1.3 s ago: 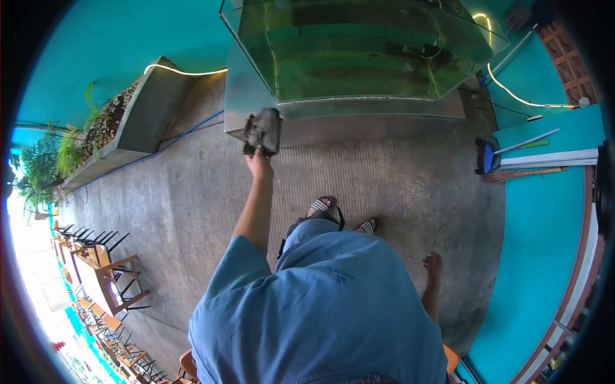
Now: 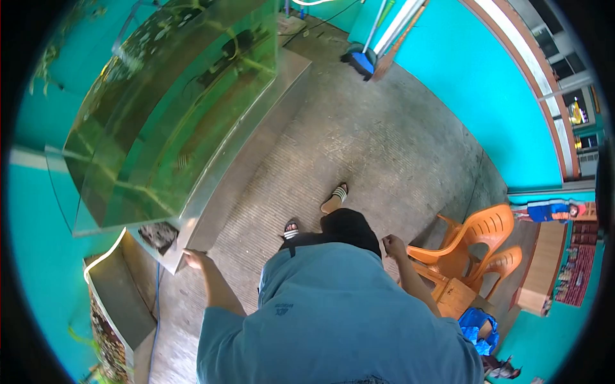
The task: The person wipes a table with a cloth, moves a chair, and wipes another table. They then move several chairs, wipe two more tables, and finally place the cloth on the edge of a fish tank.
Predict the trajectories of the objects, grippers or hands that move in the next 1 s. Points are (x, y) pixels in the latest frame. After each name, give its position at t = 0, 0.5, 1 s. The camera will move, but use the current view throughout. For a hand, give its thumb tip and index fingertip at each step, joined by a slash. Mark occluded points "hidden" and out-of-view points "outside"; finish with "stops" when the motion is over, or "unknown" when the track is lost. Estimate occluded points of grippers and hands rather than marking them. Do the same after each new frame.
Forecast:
left hand: (181, 245)/(188, 246) (266, 192)/(264, 197) (318, 107)/(315, 111)
right hand: (383, 236)/(384, 239) (387, 200)/(387, 198) (410, 151)/(409, 152)

